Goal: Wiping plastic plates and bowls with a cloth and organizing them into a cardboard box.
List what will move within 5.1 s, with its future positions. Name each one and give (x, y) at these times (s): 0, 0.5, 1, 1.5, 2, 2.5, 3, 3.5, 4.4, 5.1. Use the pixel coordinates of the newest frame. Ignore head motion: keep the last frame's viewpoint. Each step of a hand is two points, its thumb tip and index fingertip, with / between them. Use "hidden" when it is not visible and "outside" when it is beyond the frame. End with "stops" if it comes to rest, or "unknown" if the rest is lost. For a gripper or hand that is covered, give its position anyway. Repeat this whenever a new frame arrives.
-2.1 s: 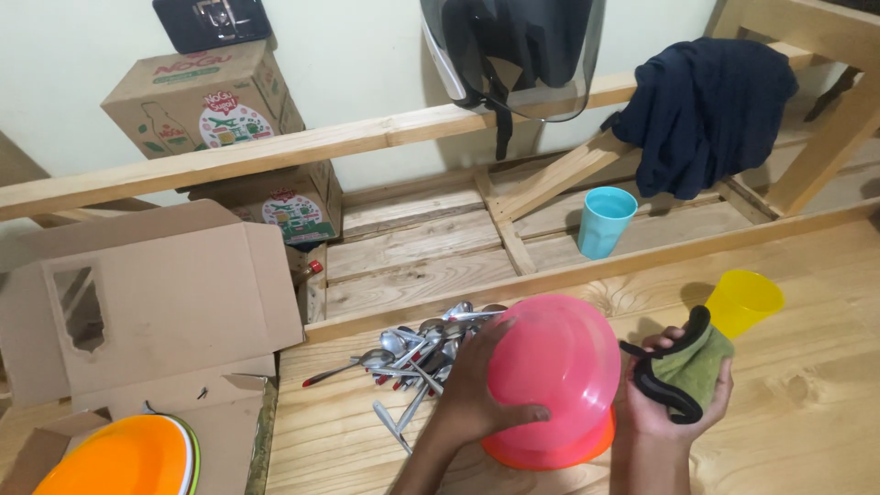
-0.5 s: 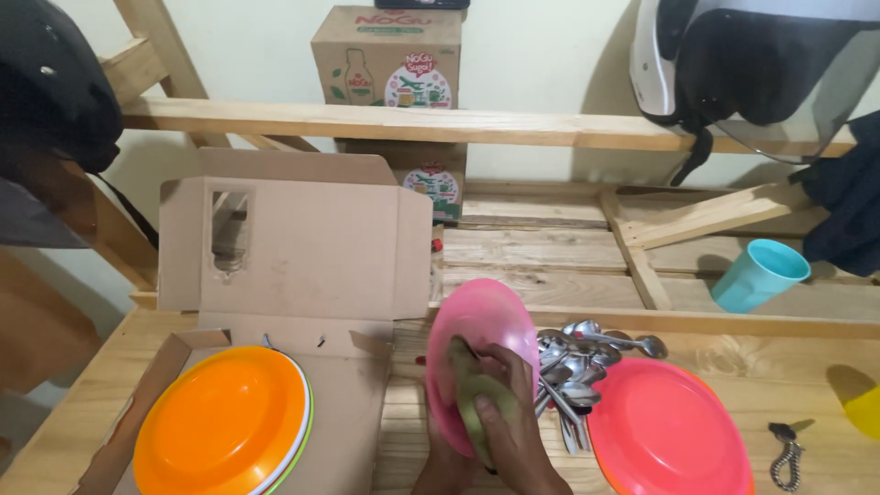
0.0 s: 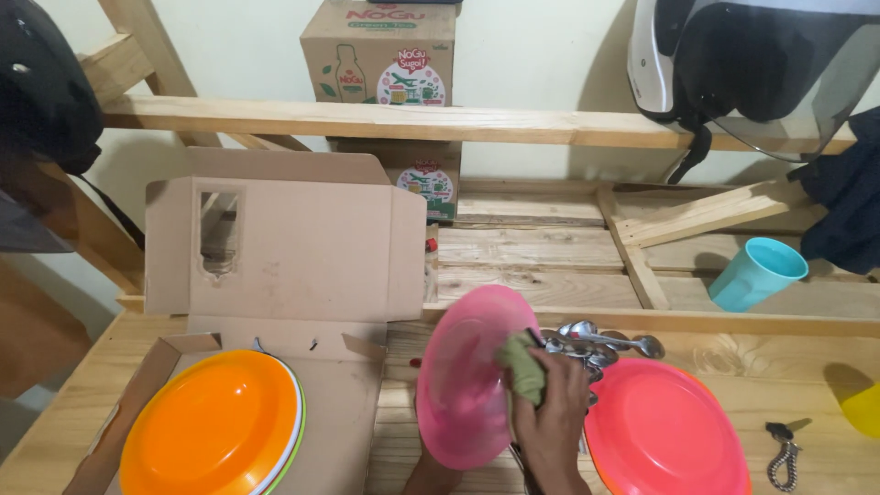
translucent pink plastic bowl: (486, 367) (486, 372) (486, 377) (467, 377) (521, 420) (516, 386) (464, 370) (515, 421) (484, 385) (485, 394)
green cloth with black trim: (521, 366) (551, 378) (461, 440) (508, 388) (562, 379) (489, 436) (489, 407) (553, 387) (466, 434) (519, 392)
right hand: (521, 392)/(529, 354) (546, 381)/(582, 347) (458, 456)/(463, 419) (502, 403)/(513, 372) (564, 373)/(592, 344) (494, 442)/(496, 400) (482, 423)/(485, 392) (556, 381)/(571, 358) (467, 468)/(459, 425) (515, 391)/(519, 365)

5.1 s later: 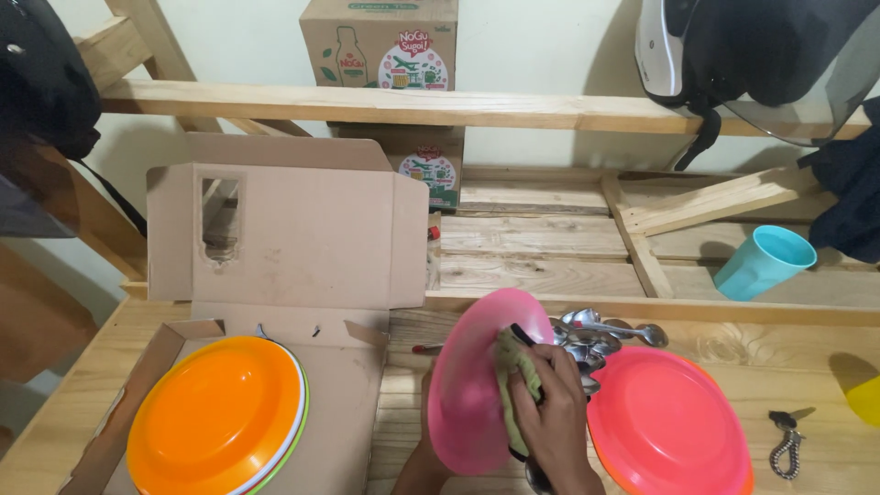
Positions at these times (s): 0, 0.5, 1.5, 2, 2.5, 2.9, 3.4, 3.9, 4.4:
translucent pink plastic bowl: (484, 380) (497, 386) (517, 399) (499, 387) (482, 375) (467, 365) (507, 348) (485, 359) (492, 363)
green cloth with black trim: (517, 377) (481, 398) (503, 402) (522, 376) (542, 416) (472, 437) (601, 396) (585, 368) (589, 359)
left hand: (476, 383)/(483, 351) (492, 399)/(497, 362) (476, 408)/(505, 414) unknown
right hand: (514, 377)/(517, 351) (479, 412)/(477, 378) (503, 417)/(505, 383) (515, 398)/(520, 370) (542, 417)/(551, 396) (464, 470)/(469, 422) (580, 382)/(591, 351) (565, 374)/(582, 334) (572, 368)/(582, 326)

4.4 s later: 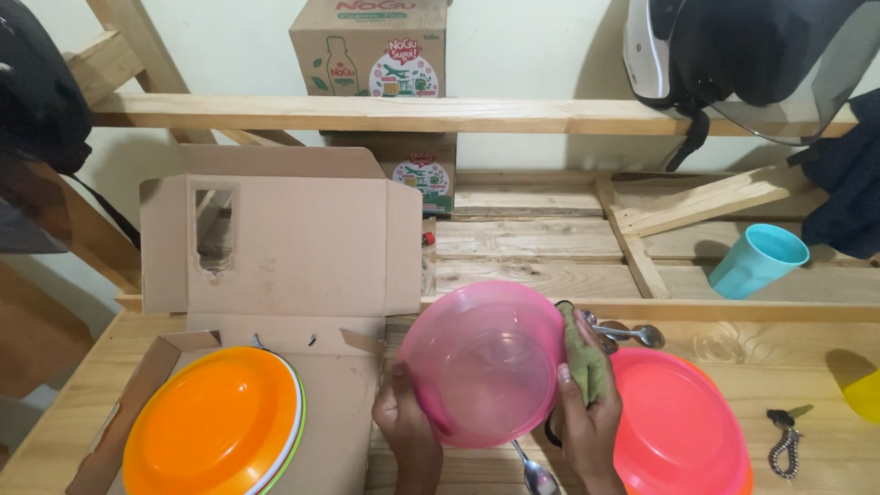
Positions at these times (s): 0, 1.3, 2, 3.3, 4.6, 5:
translucent pink plastic bowl: (483, 363) (455, 365) (493, 363) (491, 354) (322, 375) (221, 418)
green cloth with black trim: (577, 357) (493, 398) (500, 400) (585, 390) (538, 408) (532, 412)
left hand: (397, 368)/(422, 365) (368, 377)/(411, 369) (390, 409)/(462, 381) (470, 376)/(411, 327) (357, 446)/(258, 385) (267, 452)/(130, 435)
right hand: (561, 367)/(570, 325) (490, 409)/(489, 378) (456, 460)/(446, 423) (568, 354)/(571, 327) (548, 373)/(529, 343) (540, 378)/(517, 348)

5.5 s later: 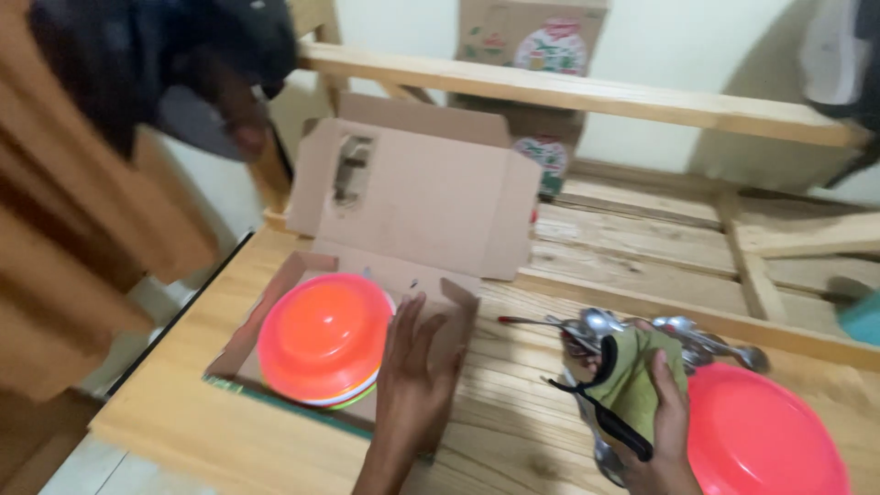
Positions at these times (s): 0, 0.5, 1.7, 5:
translucent pink plastic bowl: (760, 439) (760, 439) (828, 469) hidden
green cloth with black trim: (633, 385) (799, 423) outside (583, 373)
left hand: (458, 352)/(442, 316) (660, 404)/(653, 369) outside/(850, 404) unknown
right hand: (661, 352)/(638, 322) (871, 402)/(831, 361) outside (584, 357)/(598, 343)

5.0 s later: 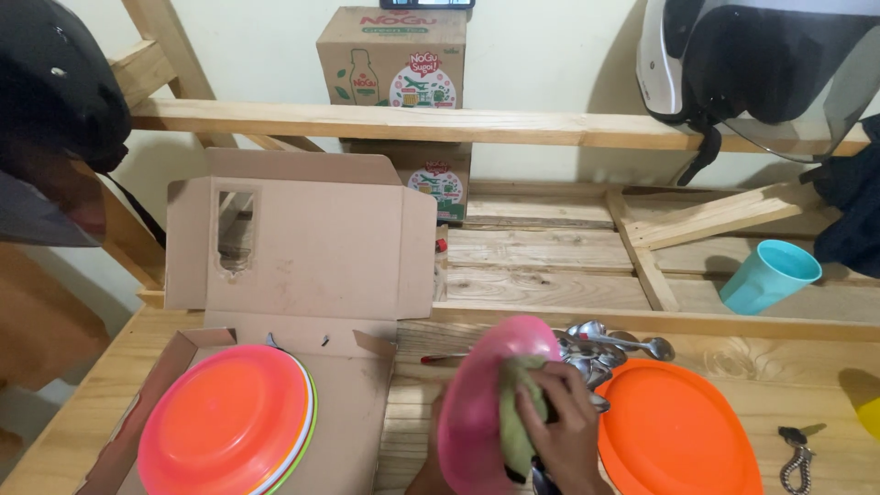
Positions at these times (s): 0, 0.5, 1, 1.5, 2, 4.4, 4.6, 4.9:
translucent pink plastic bowl: hidden hidden (499, 413) (499, 399) (490, 407) hidden (463, 384) (505, 349)
green cloth with black trim: (520, 411) (480, 434) (530, 395) (479, 442) (519, 380) (547, 377) (549, 382) (587, 389)
right hand: (518, 393)/(529, 376) (487, 454)/(481, 430) (525, 391)/(528, 370) (472, 463)/(474, 411) (517, 398)/(524, 364) (531, 390)/(556, 349) (526, 390)/(553, 346) (554, 381)/(597, 354)

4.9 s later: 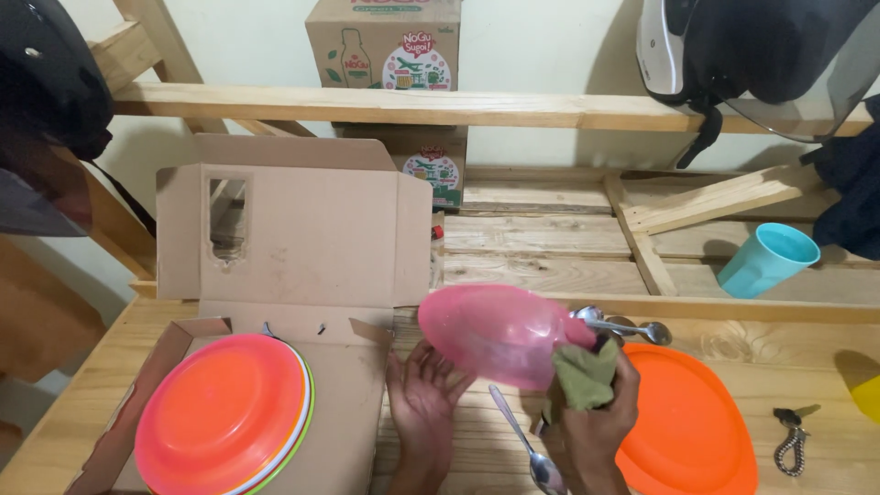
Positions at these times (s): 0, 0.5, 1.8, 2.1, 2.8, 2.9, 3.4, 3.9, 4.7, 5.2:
translucent pink plastic bowl: (502, 336) (451, 358) (513, 395) (515, 385) (477, 342) (478, 346) (499, 380) (505, 375) (495, 396) (509, 417)
green cloth with black trim: (584, 374) (502, 417) (559, 393) (510, 445) (481, 421) (488, 423) (551, 407) (481, 449) (576, 406) (559, 406)
right hand: (551, 367)/(594, 339) (488, 417)/(493, 386) (550, 411)/(559, 340) (513, 408)/(513, 379) (473, 437)/(488, 387) (474, 434)/(500, 383) (534, 415)/(575, 353) (484, 445)/(492, 410) (576, 416)/(591, 337) (545, 418)/(576, 342)

